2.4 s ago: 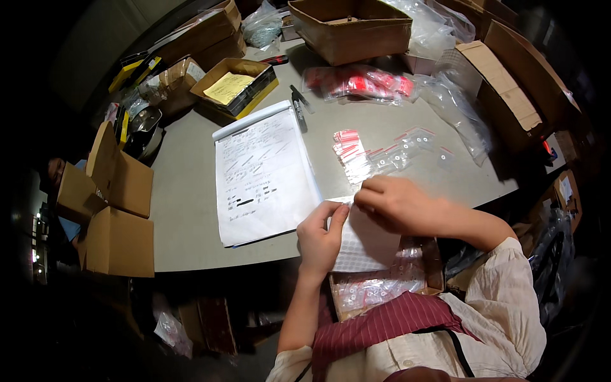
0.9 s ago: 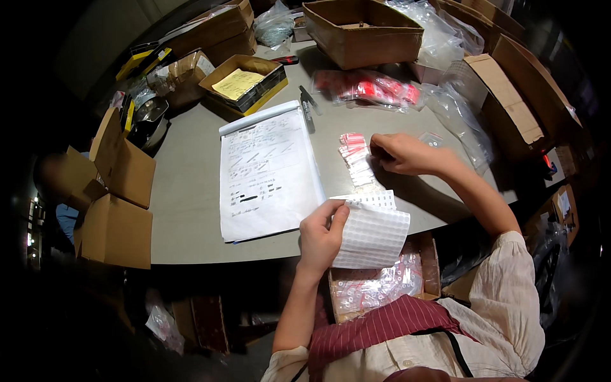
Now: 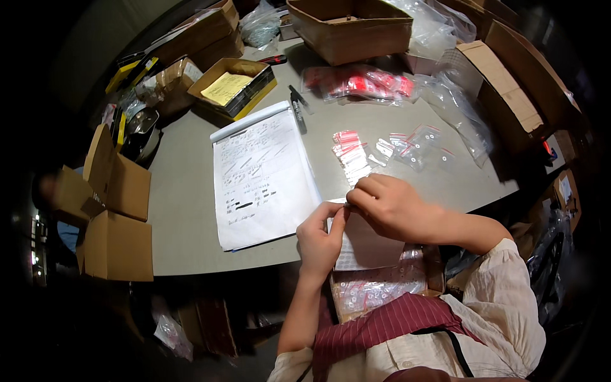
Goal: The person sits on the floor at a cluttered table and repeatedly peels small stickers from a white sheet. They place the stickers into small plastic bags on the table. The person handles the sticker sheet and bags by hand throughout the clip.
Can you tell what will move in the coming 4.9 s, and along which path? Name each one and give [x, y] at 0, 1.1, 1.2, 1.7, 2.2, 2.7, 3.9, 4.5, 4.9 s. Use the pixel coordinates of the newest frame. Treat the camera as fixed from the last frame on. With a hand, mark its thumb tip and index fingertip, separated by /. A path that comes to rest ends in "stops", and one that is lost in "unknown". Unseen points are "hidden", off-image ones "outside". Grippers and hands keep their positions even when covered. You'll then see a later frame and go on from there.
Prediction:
white sticker sheet: [367, 241] [369, 233] [369, 236] [370, 232] [375, 242] [383, 247] [393, 244] [362, 239] [364, 239]
small clear zip bag: hidden hidden hidden hidden [400, 171] [400, 171] [400, 171] [392, 177] [395, 185]
left hand: [343, 210]/[343, 209] [345, 210]/[342, 210] [345, 211]/[343, 210] [345, 213]/[344, 211] [348, 229]/[349, 225] [361, 236]/[362, 231] [379, 231]/[381, 223] [336, 221]/[335, 214] [337, 222]/[336, 215]
right hand: [369, 214]/[360, 202] [383, 186]/[376, 170] [397, 191]/[396, 177] [394, 176]/[394, 166] [381, 205]/[380, 205] [395, 226]/[389, 199] [411, 215]/[406, 204] [406, 183]/[407, 180] [403, 190]/[410, 176]

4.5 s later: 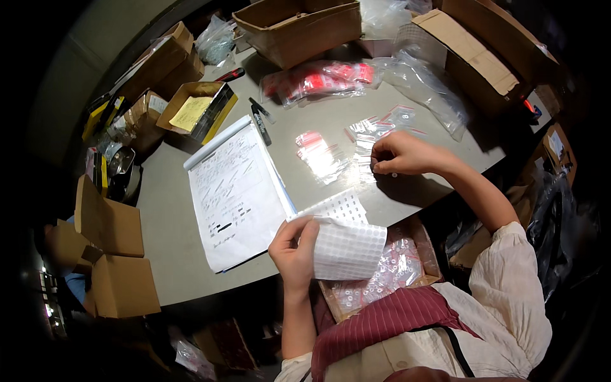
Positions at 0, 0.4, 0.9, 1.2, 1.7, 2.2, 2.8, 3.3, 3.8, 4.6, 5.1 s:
white sticker sheet: [344, 239] [345, 239] [344, 237] [344, 236] [333, 239] [328, 237] [338, 241] [345, 245] [353, 252] [350, 249] [351, 246]
small clear zip bag: [364, 170] [370, 177] [370, 171] [370, 171] [376, 200] hidden hidden hidden hidden hidden hidden
small clear zip bag: [418, 139] [418, 139] [418, 139] [418, 139] [418, 139] [418, 139] [418, 135] [406, 227] hidden hidden hidden
left hand: [314, 226]/[312, 219] [314, 227]/[313, 220] [312, 226]/[311, 220] [311, 226]/[311, 220] [290, 227]/[292, 221] [284, 229]/[288, 223] [300, 228]/[301, 221] [310, 230]/[310, 224] [328, 231]/[326, 224] stops
right hand: [380, 173]/[382, 169] [379, 181]/[384, 164] [372, 148]/[370, 135] [375, 152]/[371, 129] [388, 194]/[373, 173] [408, 182]/[395, 166] [424, 140]/[410, 119] [413, 223]/[408, 206] [346, 212]/[342, 203] [375, 190]/[368, 179] [400, 144]/[406, 135]

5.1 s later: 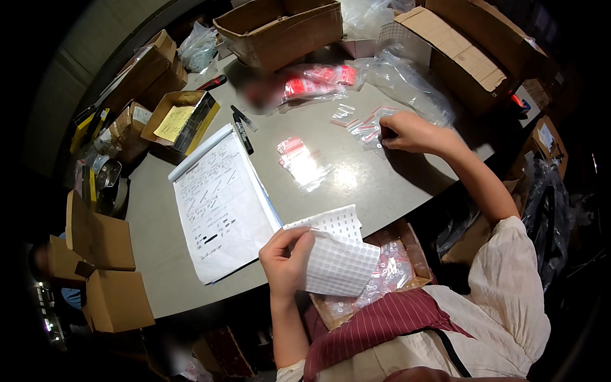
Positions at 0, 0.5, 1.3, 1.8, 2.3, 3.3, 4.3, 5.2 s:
white sticker sheet: [337, 253] [336, 251] [336, 250] [336, 250] [337, 265] [338, 256] [338, 256] [338, 277]
small clear zip bag: hidden hidden hidden hidden [380, 121] [386, 117] [395, 201] [395, 201]
small clear zip bag: [366, 132] [366, 132] [357, 130] [358, 133] [363, 157] [372, 235] stops
left hand: [308, 237]/[307, 231] [304, 236]/[304, 231] [305, 237]/[304, 231] [306, 237]/[306, 231] [318, 242]/[315, 238] [309, 241]/[310, 236] [310, 241]/[311, 235] [322, 250]/[320, 243]
right hand: [384, 147]/[390, 137] [375, 139]/[374, 131] [364, 130]/[359, 120] [368, 136]/[363, 116] [319, 227]/[312, 217] [397, 120]/[398, 115] [393, 116]/[394, 105] [316, 236]/[303, 225]

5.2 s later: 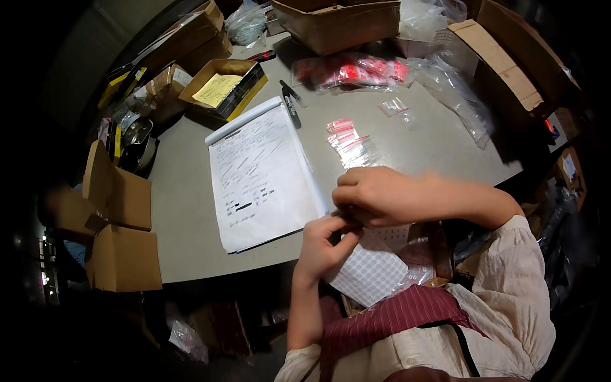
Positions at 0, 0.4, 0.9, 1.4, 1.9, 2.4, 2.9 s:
white sticker sheet: [369, 263] [373, 247] [372, 243] [370, 239] [369, 238] [369, 232] [369, 232]
small clear zip bag: [392, 107] [392, 107] [392, 107] [389, 107] [385, 111] [382, 109] [381, 123]
small clear zip bag: [409, 119] [409, 119] [411, 121] [414, 138] [417, 155] [419, 173] [419, 173]
left hand: [357, 233]/[356, 227] [354, 227]/[355, 224] [350, 227]/[351, 224] [347, 223]/[349, 219] [345, 224]/[348, 220] [342, 219]/[344, 214] [342, 220]/[344, 215]
right hand: [355, 218]/[345, 205] [402, 107]/[405, 104] [419, 124]/[425, 118] [389, 102]/[389, 95] [405, 120]/[398, 106] [378, 106]/[376, 99] [388, 115]/[384, 109]

